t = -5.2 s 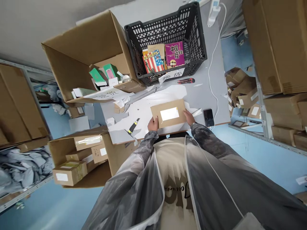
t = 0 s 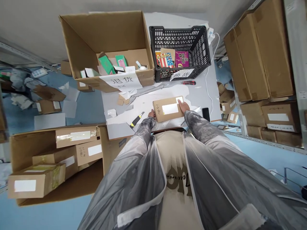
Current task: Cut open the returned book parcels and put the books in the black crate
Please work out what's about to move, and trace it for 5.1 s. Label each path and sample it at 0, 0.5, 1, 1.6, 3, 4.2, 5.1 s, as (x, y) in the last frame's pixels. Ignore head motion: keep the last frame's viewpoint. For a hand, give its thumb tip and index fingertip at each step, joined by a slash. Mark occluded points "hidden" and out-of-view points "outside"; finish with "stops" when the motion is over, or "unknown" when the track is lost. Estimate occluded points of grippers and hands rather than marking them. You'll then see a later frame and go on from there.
small brown cardboard parcel: (168, 109) (173, 111) (174, 113) (168, 115) (166, 116) stops
yellow and black utility knife: (137, 119) (137, 119) (137, 119) (137, 119) (136, 111) (174, 113) (148, 121)
left hand: (153, 104)/(156, 111) (162, 110)/(158, 110) (164, 122)/(157, 108) (154, 119)/(153, 106) (140, 112)/(142, 113) (170, 117)/(172, 111) (143, 124)/(150, 119)
right hand: (178, 99)/(179, 104) (187, 99)/(186, 108) unknown

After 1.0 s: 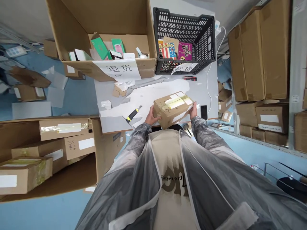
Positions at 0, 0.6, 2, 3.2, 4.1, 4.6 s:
small brown cardboard parcel: (173, 109) (167, 111) (165, 112) (165, 110) (164, 112) (167, 111)
yellow and black utility knife: (134, 114) (134, 114) (134, 105) (173, 110) (146, 116) (146, 117)
left hand: (162, 118)/(155, 103) (152, 115)/(151, 101) (138, 107)/(140, 107) (169, 113)/(171, 107) (140, 119)/(147, 114) (146, 120)/(147, 114)

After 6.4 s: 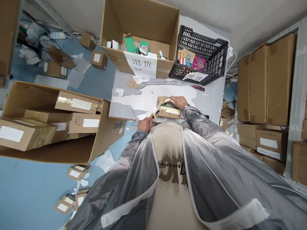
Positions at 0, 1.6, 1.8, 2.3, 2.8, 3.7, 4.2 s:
small brown cardboard parcel: (170, 108) (169, 109) (170, 110) (173, 110) (173, 112) (172, 112) (177, 108)
yellow and black utility knife: (153, 116) (165, 123) (162, 121) (152, 112) (152, 113) (153, 121) (147, 109)
left hand: (152, 120)/(152, 114) (165, 121)/(165, 116) (163, 121)/(162, 116) (151, 113)/(151, 109) (151, 115)/(152, 110) (152, 121)/(154, 118) (145, 109)/(146, 106)
right hand: (168, 101)/(170, 100) (166, 96)/(168, 98) (167, 95)/(169, 96) (160, 116)/(164, 112) (166, 122)/(163, 112) (179, 123)/(179, 115) (177, 121)/(180, 119)

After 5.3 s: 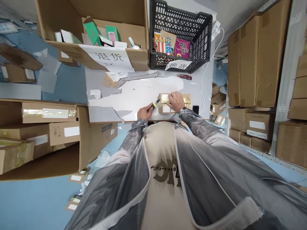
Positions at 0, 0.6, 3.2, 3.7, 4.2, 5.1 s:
small brown cardboard parcel: (174, 103) (175, 102) (168, 104) (165, 106) (161, 90) (164, 97)
yellow and black utility knife: (153, 106) (156, 113) hidden (143, 104) (141, 86) (168, 93)
left hand: (152, 108)/(152, 103) (155, 116)/(155, 111) unknown
right hand: (167, 102)/(167, 97) (169, 90)/(169, 90) (179, 101)/(176, 111) (185, 97)/(182, 106) (174, 87)/(176, 91) (174, 96)/(172, 94)

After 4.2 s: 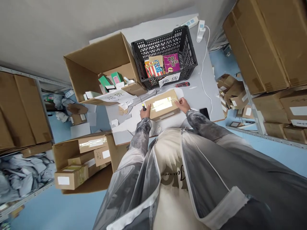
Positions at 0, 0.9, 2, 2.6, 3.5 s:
small brown cardboard parcel: (162, 105) (166, 110) hidden (168, 112) (167, 114)
yellow and black utility knife: (144, 107) (167, 107) (150, 122) (151, 122) (153, 124)
left hand: (150, 105)/(149, 109) (164, 110)/(168, 107) (147, 124)/(152, 121) (151, 126)/(153, 122) (152, 130)/(153, 124)
right hand: (172, 100)/(176, 101) (175, 107)/(174, 105) unknown

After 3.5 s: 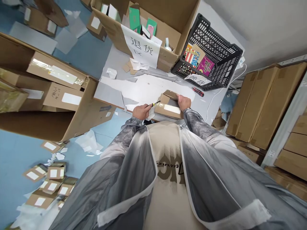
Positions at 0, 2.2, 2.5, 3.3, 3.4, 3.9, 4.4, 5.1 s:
small brown cardboard parcel: (170, 105) (172, 108) (172, 108) (173, 108) (172, 108) (173, 113) stops
yellow and black utility knife: (152, 105) (149, 109) (152, 105) (155, 102) (153, 104) (150, 111) (153, 108) (152, 113)
left hand: (148, 110)/(152, 105) (150, 113)/(150, 108) (151, 107)/(152, 104) (153, 105)/(155, 102) (151, 107)/(153, 104) (147, 113)/(149, 111) (151, 110)/(154, 107) (149, 115)/(152, 113)
right hand: (178, 96)/(178, 98) (179, 100)/(175, 102) (172, 107)/(172, 107) (170, 104)/(173, 108) (171, 104)/(173, 108) (170, 104)/(171, 110) (165, 122)/(168, 112) (166, 120)/(166, 121)

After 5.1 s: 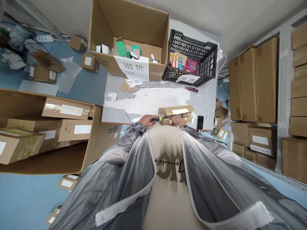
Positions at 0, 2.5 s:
small brown cardboard parcel: (177, 116) (171, 112)
yellow and black utility knife: (157, 119) (144, 106)
left hand: (155, 122)/(157, 119) (159, 112)/(155, 112)
right hand: (172, 122)/(173, 123) (184, 112)/(182, 112)

